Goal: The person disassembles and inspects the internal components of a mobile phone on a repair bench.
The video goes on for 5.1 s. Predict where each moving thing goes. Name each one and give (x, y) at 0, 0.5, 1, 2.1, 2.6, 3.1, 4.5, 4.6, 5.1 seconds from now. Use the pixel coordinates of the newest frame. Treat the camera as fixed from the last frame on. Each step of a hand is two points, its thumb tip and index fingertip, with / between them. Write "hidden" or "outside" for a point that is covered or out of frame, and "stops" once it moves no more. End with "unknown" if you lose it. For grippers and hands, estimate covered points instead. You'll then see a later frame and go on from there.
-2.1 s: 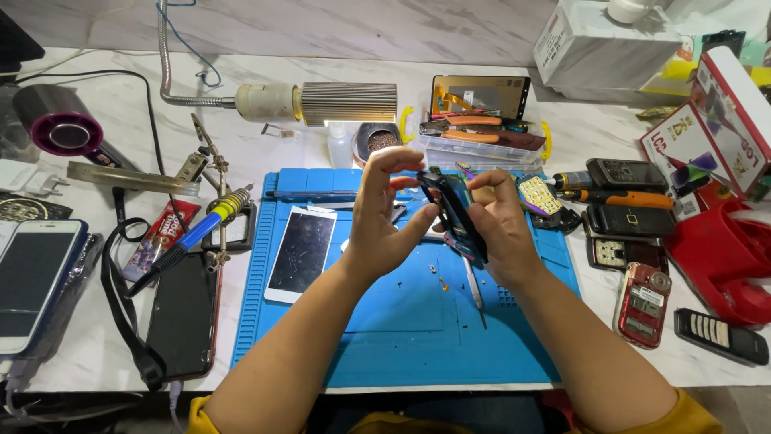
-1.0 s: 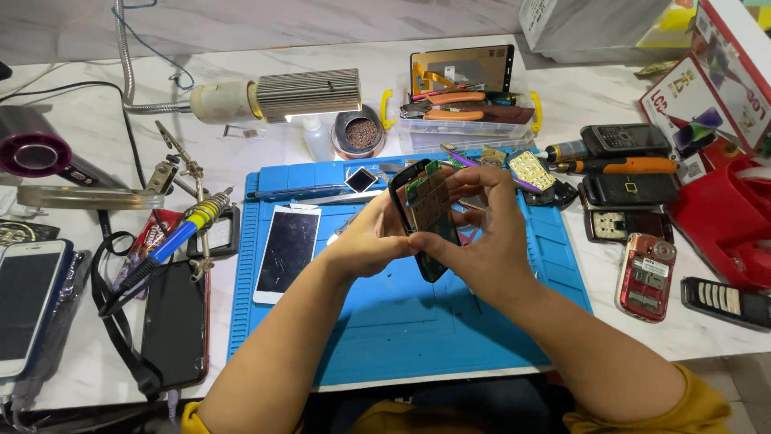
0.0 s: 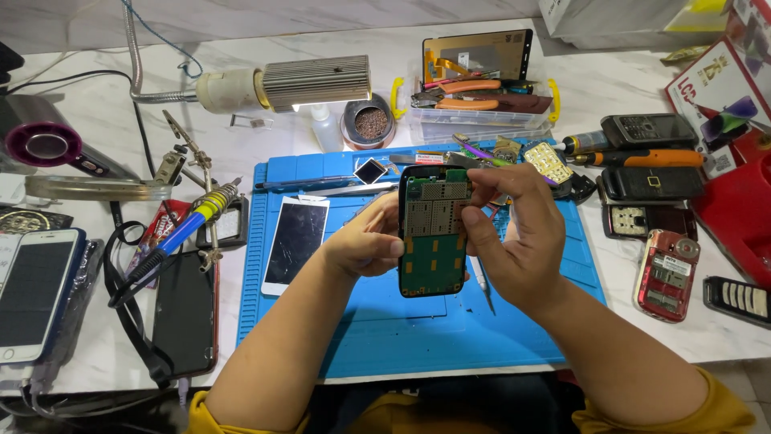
black phone housing frame: (430, 230) (430, 232) (434, 226) (439, 230) (437, 231) (419, 213) (351, 179) (356, 175) (340, 165)
green phone circuit board: (435, 233) (434, 234) (436, 227) (443, 231) (444, 234) (427, 218) (353, 179) (357, 176) (341, 165)
black-handled pry blade: hidden hidden (361, 213) (361, 213) (361, 213) (361, 213) (361, 213) (367, 217) (393, 239)
left hand: (405, 253)/(453, 199) (406, 246)/(453, 195) (410, 239)/(460, 190) (414, 249)/(467, 194) (420, 258)/(469, 195) (406, 233)/(453, 194) (324, 132)/(384, 156) (326, 132)/(388, 142) (294, 128)/(365, 125)
right hand: (473, 205)/(476, 173) (471, 207)/(470, 172) (473, 197)/(470, 166) (488, 186)/(470, 161) (470, 192)/(476, 180) (454, 195)/(462, 186) (376, 258)/(365, 222) (379, 236)/(375, 215) (425, 232)/(430, 226)

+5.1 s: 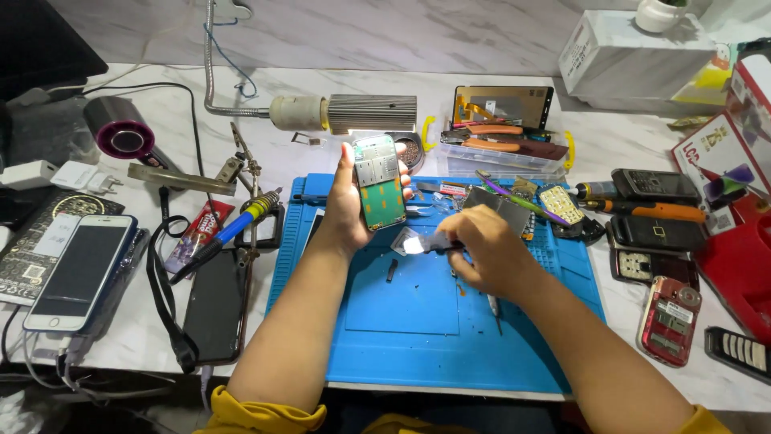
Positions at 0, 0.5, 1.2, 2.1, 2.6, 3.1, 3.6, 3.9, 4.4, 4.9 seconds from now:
black phone housing frame: (378, 182) (395, 193) (411, 199) (420, 199) (410, 196) (423, 198) (407, 193) (407, 194) (385, 186) (386, 188)
green phone circuit board: (379, 182) (397, 194) (413, 199) (422, 200) (412, 198) (428, 201) (412, 194) (411, 196) (386, 186) (387, 188)
black-handled pry blade: (431, 242) (429, 235) (421, 266) (436, 253) (439, 240) (439, 241) (438, 238) (440, 236) stops
left hand: (345, 146)/(403, 150) (370, 154)/(427, 161) (383, 161)/(442, 162) (389, 170)/(445, 165) (376, 176)/(434, 160) (403, 187)/(448, 174) (380, 177)/(429, 161) (375, 174)/(429, 160) (335, 163)/(394, 147) (334, 163)/(398, 148)
right hand: (448, 249)/(453, 244) (439, 242)/(435, 235) (418, 266)/(411, 247) (420, 261)/(428, 244) (440, 247)/(448, 238) (438, 248)/(447, 236) (436, 248)/(447, 235) (437, 245)/(449, 233) (433, 242)/(448, 224) (428, 249)/(447, 232)

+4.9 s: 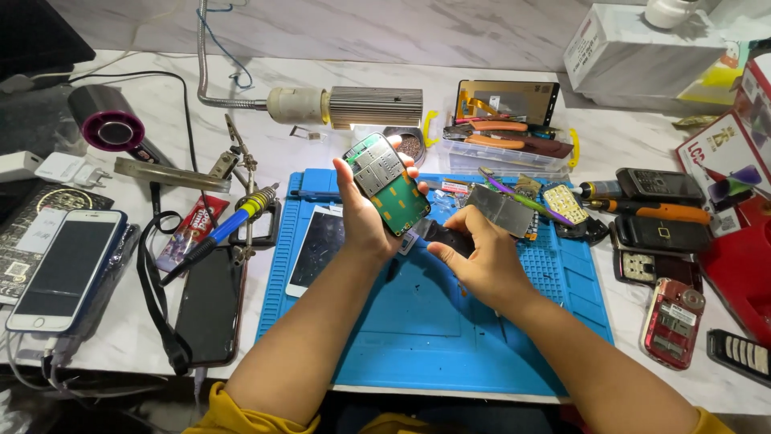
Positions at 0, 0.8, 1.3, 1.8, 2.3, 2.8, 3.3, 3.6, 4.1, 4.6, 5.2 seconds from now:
black phone housing frame: (385, 186) (391, 192) (391, 206) (412, 213) (435, 222) (417, 204) (411, 266) (403, 274) stops
green phone circuit board: (387, 186) (395, 190) (392, 191) (412, 194) (446, 192) (467, 176) (474, 193) (475, 193) (482, 193) (483, 192) (479, 228)
black-handled pry blade: (447, 236) (452, 231) (455, 230) (481, 230) (498, 213) (530, 206) (548, 187) (550, 185) (556, 182) (558, 179) (523, 186)
tiny orange and black phone component: hidden hidden (449, 268) (449, 268) (449, 268) (449, 268) (449, 268) (463, 258) (462, 245) (493, 231) (501, 228)
left hand: (332, 160)/(398, 145) (344, 173)/(404, 148) (335, 177)/(386, 162) (381, 162)/(398, 163) (406, 165)/(427, 164) (374, 164)/(414, 168) (432, 229)/(433, 207) (437, 266)/(438, 255) (449, 247)/(445, 246) (452, 236)/(453, 243) (451, 238)/(458, 239)
right hand: (429, 250)/(448, 232) (434, 241)/(451, 227) (442, 236)/(451, 225) (455, 234)/(483, 238) (470, 217)/(486, 222) (492, 200)/(513, 217) (512, 181)/(531, 194) (511, 180)/(529, 190) (515, 178)/(536, 189) (517, 176)/(535, 188) (486, 192)/(500, 197)

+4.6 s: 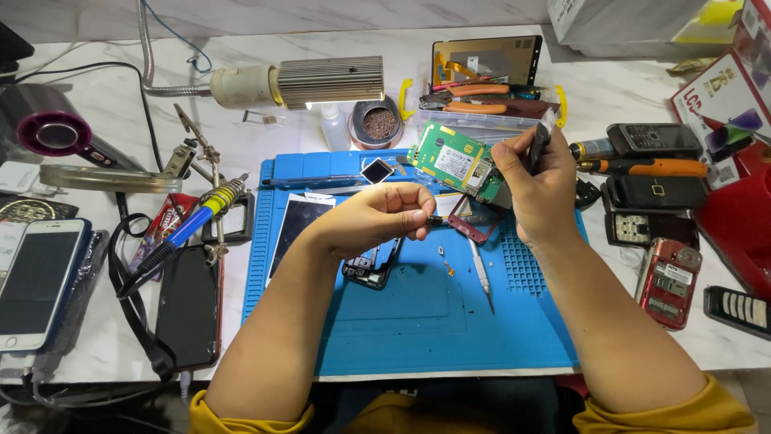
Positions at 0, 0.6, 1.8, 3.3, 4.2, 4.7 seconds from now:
green phone circuit board: (460, 164) (461, 203) (438, 224) (406, 170) (412, 174) (410, 178)
black-handled pry blade: (540, 142) (500, 153) (479, 165) (494, 149) (452, 168) (462, 163)
left hand: (429, 215)/(431, 222) (426, 218)/(433, 218) (431, 182)/(462, 198) (359, 133)/(417, 139) (365, 142)/(420, 141) (379, 147)/(414, 139)
right hand: (496, 143)/(516, 154) (465, 163)/(481, 167) (461, 167)/(463, 181) (479, 158)/(486, 157) (476, 171)/(458, 162) (479, 173)/(471, 154)

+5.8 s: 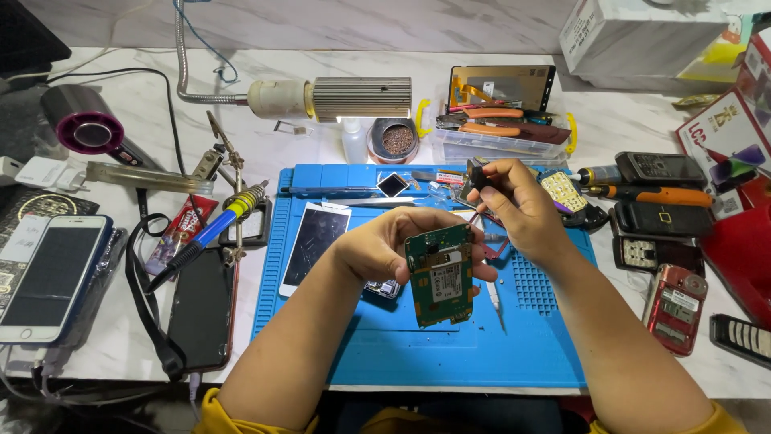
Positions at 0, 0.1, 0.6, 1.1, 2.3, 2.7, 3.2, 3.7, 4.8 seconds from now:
green phone circuit board: (441, 276) (440, 277) (402, 216) (435, 224) (440, 258) stops
black-handled pry blade: (475, 178) (473, 178) (459, 251) (486, 281) stops
purple and green toothbrush: (555, 206) (555, 206) (555, 206) (502, 179) (493, 176) (487, 184) (483, 199) (469, 212) (471, 216)
small translucent dropper bottle: (354, 141) (354, 141) (354, 141) (354, 141) (354, 141) (358, 148) (389, 174) (384, 181) (396, 180)
left hand: (398, 286)/(477, 235) (396, 286)/(477, 237) (352, 201)/(433, 164) (428, 232)/(444, 165) (370, 178)/(373, 153) (375, 164)/(362, 175) (384, 181)/(395, 159) (360, 180)/(383, 164) (377, 173)/(404, 174)
right hand: (486, 190)/(480, 177) (485, 191)/(480, 177) (447, 261)/(440, 248) (510, 192)/(513, 182) (509, 194)/(499, 172) (496, 198)/(487, 179) (499, 204)/(484, 191) (487, 215)/(472, 208) (485, 219)/(474, 213)

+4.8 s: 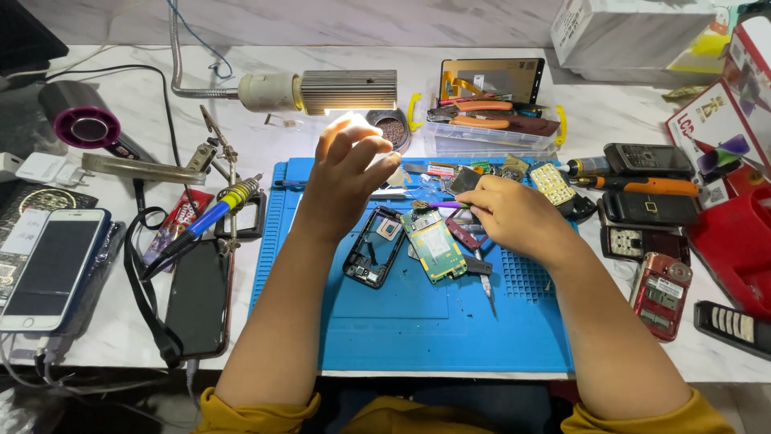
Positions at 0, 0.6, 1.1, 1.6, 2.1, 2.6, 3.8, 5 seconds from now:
green phone circuit board: (435, 244) (435, 244) (435, 244) (435, 244) (435, 244) (435, 244) (424, 189) (424, 193)
purple and green toothbrush: (460, 205) (451, 204) (454, 207) (456, 196) (475, 169) (441, 199) (459, 177) (454, 185)
small translucent dropper bottle: (385, 169) (349, 142) (336, 139) (336, 132) (348, 134) stops
left hand: (369, 164)/(395, 163) (359, 155)/(350, 127) (350, 150)/(331, 125) (352, 147)/(332, 127) (352, 156)/(336, 129) (396, 161)/(390, 172) (431, 223)/(439, 156) (431, 229)/(440, 157)
right hand: (475, 209)/(465, 203) (472, 207)/(454, 202) (472, 212)/(457, 208) (477, 201)/(464, 195) (492, 186)/(478, 166) (440, 219)/(440, 213) (476, 183)/(460, 194) (448, 196)/(451, 188)

